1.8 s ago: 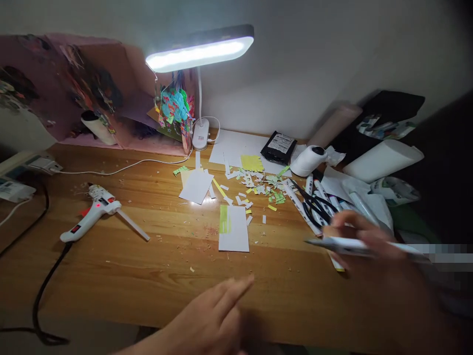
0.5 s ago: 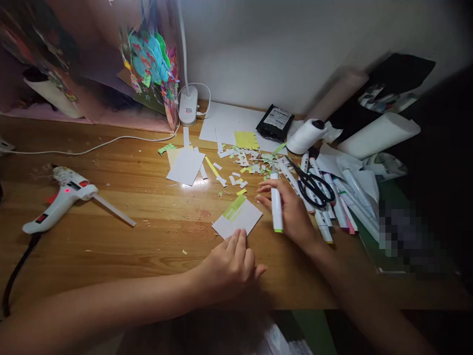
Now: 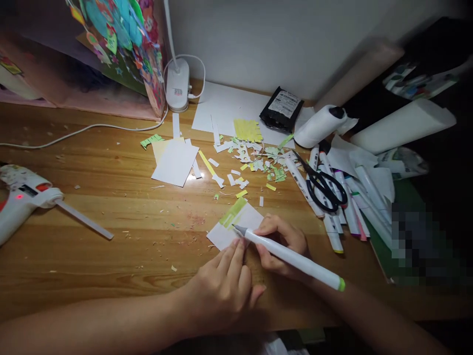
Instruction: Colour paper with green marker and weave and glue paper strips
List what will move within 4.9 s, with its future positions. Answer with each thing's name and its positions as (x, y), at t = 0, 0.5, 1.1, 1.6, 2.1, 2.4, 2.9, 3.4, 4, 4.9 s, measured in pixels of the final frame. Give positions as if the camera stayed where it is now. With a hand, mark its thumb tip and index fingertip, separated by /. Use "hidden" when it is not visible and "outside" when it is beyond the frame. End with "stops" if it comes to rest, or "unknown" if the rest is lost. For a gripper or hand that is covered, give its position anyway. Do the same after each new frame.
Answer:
white marker with green end: (291, 257) (287, 261) (286, 263) (286, 263) (293, 254) (293, 253) (296, 248) (292, 253) (290, 257) (289, 253)
right hand: (256, 244)/(257, 237) (257, 242)/(257, 240) (258, 242)/(256, 241) (256, 244)/(253, 244) (260, 237)/(259, 235) (261, 235)/(260, 232) (265, 227)/(265, 225) (266, 227)/(266, 226) (264, 231)/(262, 232) (266, 229)/(264, 233)

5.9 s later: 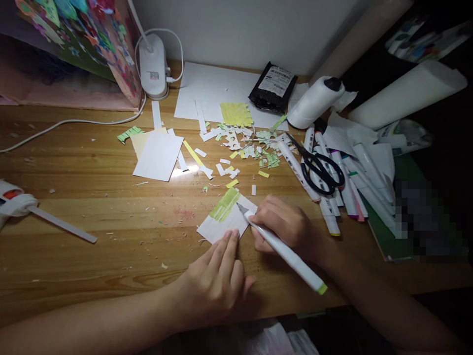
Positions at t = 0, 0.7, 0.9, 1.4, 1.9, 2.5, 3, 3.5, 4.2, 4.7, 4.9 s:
white marker with green end: (283, 249) (290, 241) (286, 237) (291, 238) (281, 254) (280, 246) (281, 251) (282, 250) (275, 269) stops
right hand: (260, 220)/(257, 224) (262, 216)/(262, 220) (261, 213)/(260, 217) (264, 213)/(263, 216) (256, 226)/(254, 229) (251, 228)/(247, 230) (255, 229)/(253, 235) (257, 226)/(255, 232) (252, 235)/(248, 243) (250, 238)/(245, 246) (248, 242)/(243, 249)

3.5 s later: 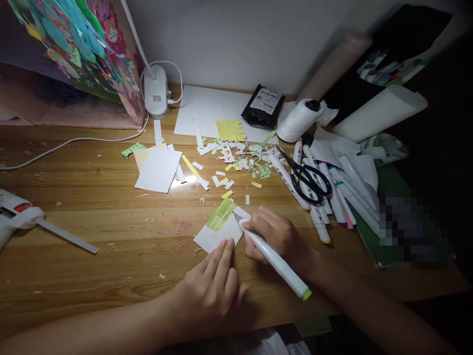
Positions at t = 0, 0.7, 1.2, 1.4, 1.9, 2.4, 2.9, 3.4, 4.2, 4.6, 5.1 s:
white marker with green end: (273, 257) (268, 276) (269, 272) (268, 275) (264, 272) (268, 274) (266, 273) (270, 272) (275, 218) (273, 223) (270, 244)
left hand: (243, 284)/(233, 271) (244, 283)/(235, 266) (244, 284)/(236, 265) (244, 284)/(236, 268) (245, 286)/(238, 265) (245, 286)/(236, 269) (244, 286)/(237, 267) (245, 286)/(235, 265) (243, 298)/(233, 287) (246, 292)/(234, 278) (247, 292)/(234, 276)
right hand: (251, 235)/(249, 240) (247, 243)/(243, 251) (245, 246)/(239, 254) (243, 250)/(237, 257) (237, 250)/(235, 255) (243, 250)/(240, 258) (243, 251)/(237, 258) (245, 249)/(238, 254) (245, 216)/(244, 203) (245, 215)/(244, 205) (240, 245)/(241, 238)

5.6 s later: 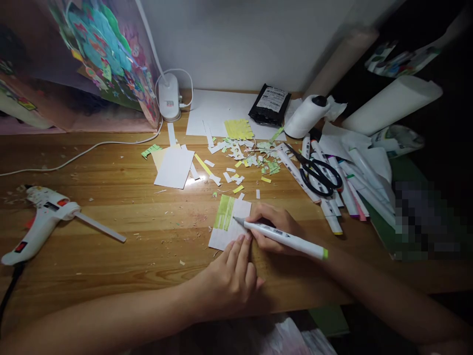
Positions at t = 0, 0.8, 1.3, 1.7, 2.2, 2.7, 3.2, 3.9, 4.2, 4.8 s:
white marker with green end: (282, 238) (281, 230) (280, 222) (280, 222) (283, 220) (285, 220) (285, 224) stops
right hand: (255, 232)/(251, 228) (255, 222)/(251, 217) (254, 217)/(252, 209) (254, 216)/(253, 209) (255, 215)/(254, 208) (256, 216)/(256, 209) (256, 221)/(255, 215) (254, 219)/(253, 212) (254, 219)/(252, 213) (254, 222)/(252, 216)

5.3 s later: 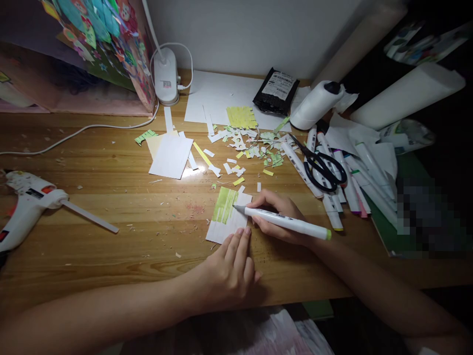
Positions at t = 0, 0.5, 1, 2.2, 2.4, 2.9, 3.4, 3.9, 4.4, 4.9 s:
white marker with green end: (283, 221) (282, 228) (282, 230) (283, 240) stops
right hand: (254, 219)/(252, 211) (254, 222)/(251, 217) (254, 227)/(249, 222) (256, 234)/(250, 232) (258, 235)/(253, 233) (257, 233)/(252, 231) (255, 232)/(250, 230) (255, 232)/(249, 229) (257, 232)/(251, 229) (257, 234)/(253, 233)

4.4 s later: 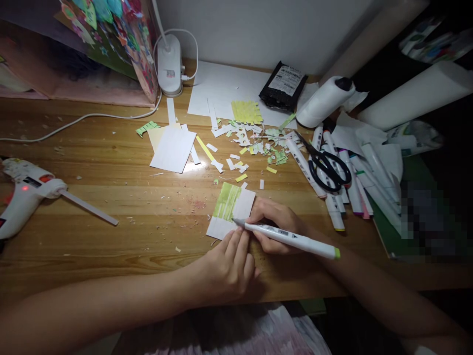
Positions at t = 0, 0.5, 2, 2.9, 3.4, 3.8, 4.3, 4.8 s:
white marker with green end: (288, 238) (288, 239) (288, 224) (286, 220) (287, 219) (289, 221) (287, 221) (285, 227)
right hand: (259, 230)/(252, 226) (259, 231)/(255, 230) (257, 217)/(254, 210) (257, 212)/(257, 206) (257, 213)/(256, 208) (258, 214)/(258, 209) (258, 217)/(255, 211) (257, 222)/(253, 217)

